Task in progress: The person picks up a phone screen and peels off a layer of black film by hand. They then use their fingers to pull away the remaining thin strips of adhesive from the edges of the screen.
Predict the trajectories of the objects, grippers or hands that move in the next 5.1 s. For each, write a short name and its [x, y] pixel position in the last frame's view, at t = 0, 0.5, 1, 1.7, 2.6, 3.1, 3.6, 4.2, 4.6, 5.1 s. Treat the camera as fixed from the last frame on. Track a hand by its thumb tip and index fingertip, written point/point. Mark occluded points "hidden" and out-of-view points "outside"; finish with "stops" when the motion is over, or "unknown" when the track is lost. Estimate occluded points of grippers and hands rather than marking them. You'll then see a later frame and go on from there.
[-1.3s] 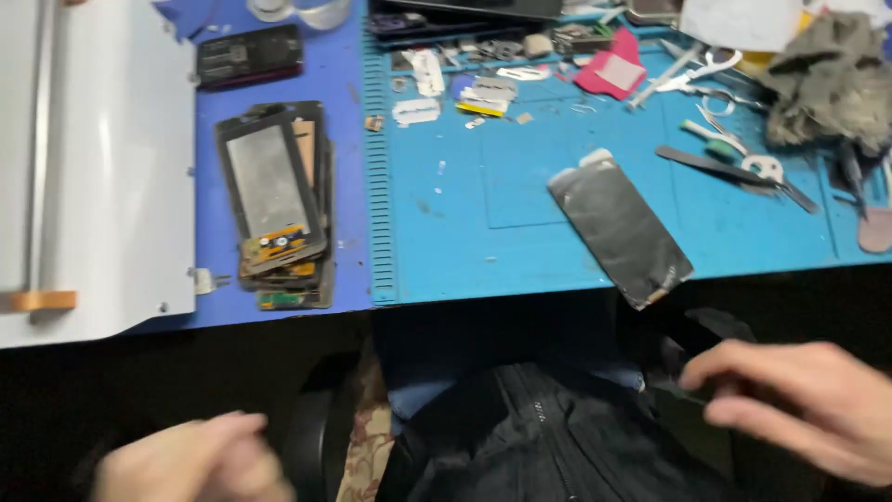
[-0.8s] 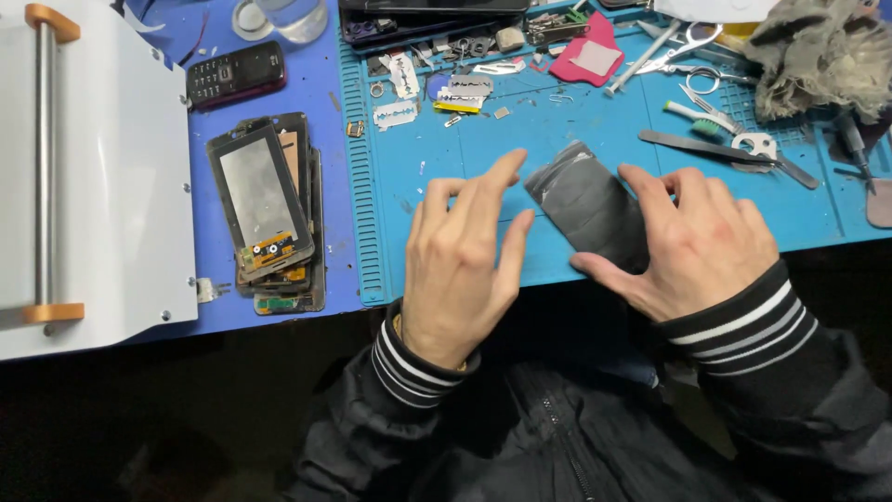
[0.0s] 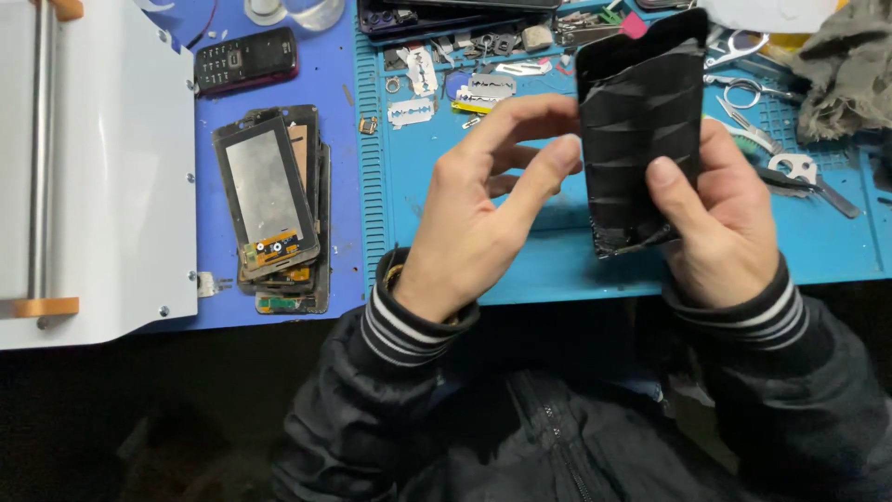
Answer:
black phone screen with film: [640, 137] [611, 137] [630, 139] [627, 136] [628, 133] [629, 136] [624, 142] [576, 149] [573, 156] [570, 160]
left hand: [574, 149]/[578, 109] [587, 104]/[585, 74] [611, 75]/[605, 97] [623, 94]/[613, 80] [596, 77]/[590, 101] [599, 81]/[587, 107] [597, 63]/[598, 88] [544, 99]/[555, 108] [559, 105]/[556, 118] [578, 85]/[572, 70]
right hand: [670, 159]/[665, 131] [624, 196]/[646, 161] [634, 214]/[651, 167] [660, 82]/[664, 59] [680, 47]/[676, 96] [691, 70]/[687, 94] [700, 63]/[690, 99] [630, 106]/[630, 114] [617, 107]/[622, 112] [611, 112]/[616, 126]

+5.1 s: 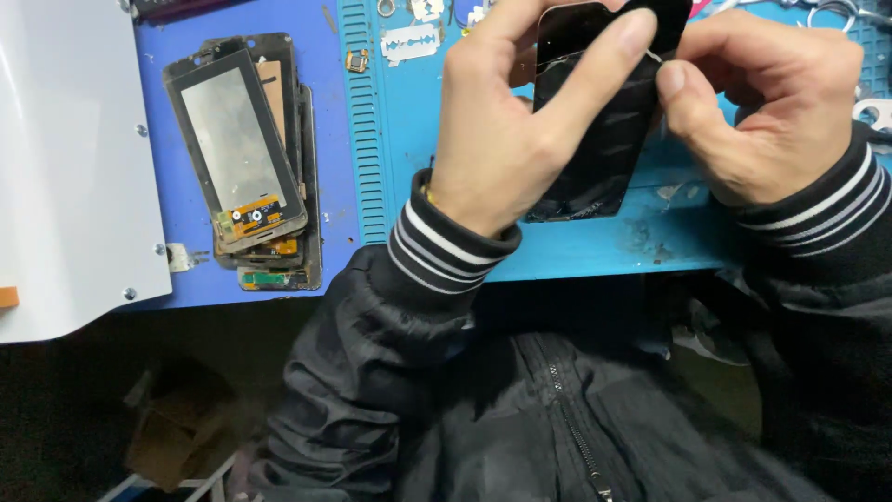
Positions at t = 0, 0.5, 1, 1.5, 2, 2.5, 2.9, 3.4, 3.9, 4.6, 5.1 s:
black phone screen with film: [602, 123] [612, 121] [611, 125] [594, 99] [597, 98] [604, 105] [610, 99] [608, 99] [602, 104] [603, 124] [611, 110]
left hand: [636, 24]/outside [637, 48]/[631, 8] [639, 48]/outside [591, 16]/outside [601, 2]/[597, 29] [630, 15]/[605, 32] outside/[584, 42] outside/[608, 21] [646, 6]/outside [635, 32]/outside [615, 45]/[598, 31]
right hand: [663, 57]/[665, 75] [668, 26]/[674, 65] [668, 35]/[677, 58] [569, 205]/[631, 45] [656, 5]/outside [655, 32]/[670, 1] [651, 48]/[649, 17] [673, 36]/[659, 40] [671, 50]/[654, 42] [665, 55]/[662, 76] [680, 48]/[688, 42]

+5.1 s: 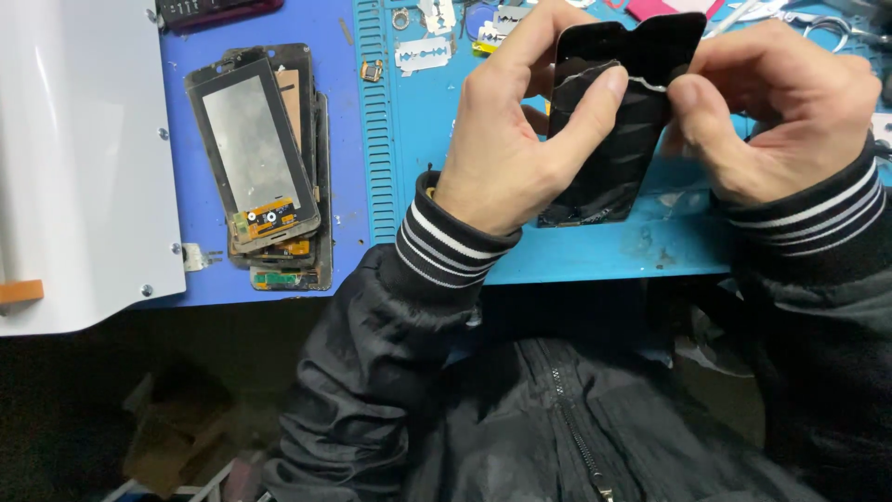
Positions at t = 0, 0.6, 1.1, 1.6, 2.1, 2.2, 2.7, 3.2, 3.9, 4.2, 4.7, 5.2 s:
black phone screen with film: [615, 131] [620, 129] [619, 128] [624, 134] [626, 135] [626, 136] [641, 131] [620, 133] [618, 128] [616, 129] [615, 123] [622, 119]
left hand: [621, 73]/[605, 59] [635, 73]/[599, 48] [633, 55]/[606, 55] [624, 24]/[579, 92] [614, 53]/[602, 95] [614, 42]/[568, 114] [605, 44]/[593, 105] [593, 71]/[596, 28] [598, 73]/[586, 28] [581, 63]/[568, 70] [553, 42]/[566, 78] [584, 64]/[581, 90]
right hand: [678, 74]/[685, 70] [688, 66]/[677, 57] [662, 87]/[672, 49] [623, 83]/[656, 38] [626, 71]/[656, 51] [621, 84]/[648, 56] [640, 57]/[652, 44] [641, 56]/[638, 55] [620, 67]/[645, 65] [616, 89]/[644, 55] [602, 100]/[647, 52] [610, 78]/[656, 51]

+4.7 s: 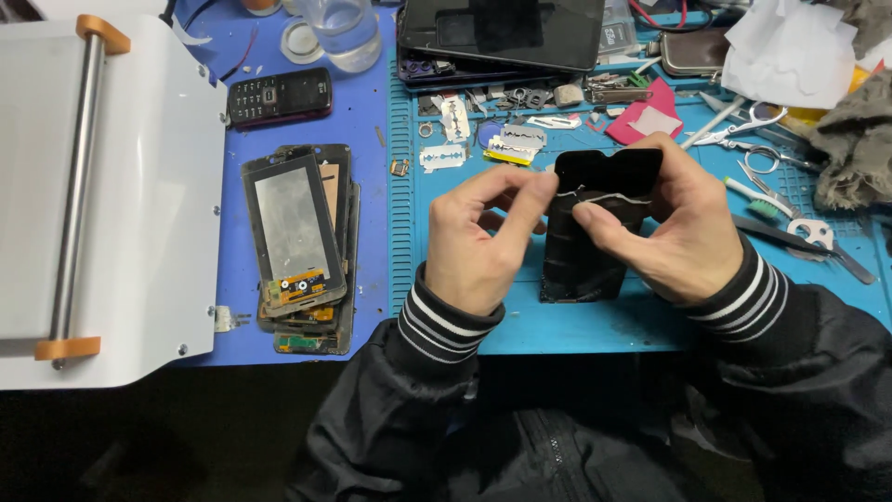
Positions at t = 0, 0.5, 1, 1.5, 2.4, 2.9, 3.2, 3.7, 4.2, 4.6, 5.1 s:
left hand: [543, 176]/[553, 197] [566, 192]/[564, 207] [565, 194]/[558, 201] [566, 194]/[563, 199] [557, 185]/[559, 193] [553, 201]/[572, 190] [565, 194]/[562, 197] [547, 176]/[544, 230] [564, 212]/[584, 190] [559, 195]/[558, 215] [549, 175]/[570, 184]
right hand: [581, 211]/[613, 180] [586, 196]/[618, 180] [591, 193]/[616, 175] [589, 193]/[614, 172] [575, 205]/[607, 167] [582, 193]/[619, 169] [585, 211]/[614, 170] [592, 207]/[599, 165] [593, 197]/[603, 173] [595, 208]/[602, 166] [595, 212]/[605, 169]

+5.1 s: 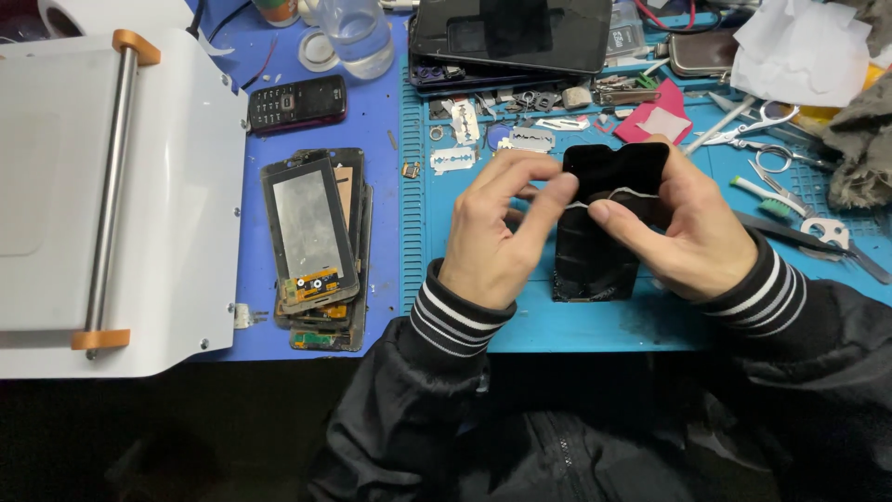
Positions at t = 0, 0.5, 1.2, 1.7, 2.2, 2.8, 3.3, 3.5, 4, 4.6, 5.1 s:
left hand: [550, 174]/[571, 184] [586, 197]/[558, 217] [588, 204]/[562, 219] [588, 205]/[554, 225] [591, 206]/[556, 225] [589, 204]/[555, 227] [583, 203]/[550, 226] [590, 208]/[556, 227] stops
right hand: [598, 212]/[607, 171] [615, 196]/[597, 178] [625, 205]/[598, 159] [629, 208]/[621, 187] [629, 200]/[627, 186] [633, 210]/[626, 182] [637, 214]/[630, 193] [656, 193]/[656, 196] [676, 182]/[658, 186] [649, 190]/[644, 206] [655, 189]/[654, 211]

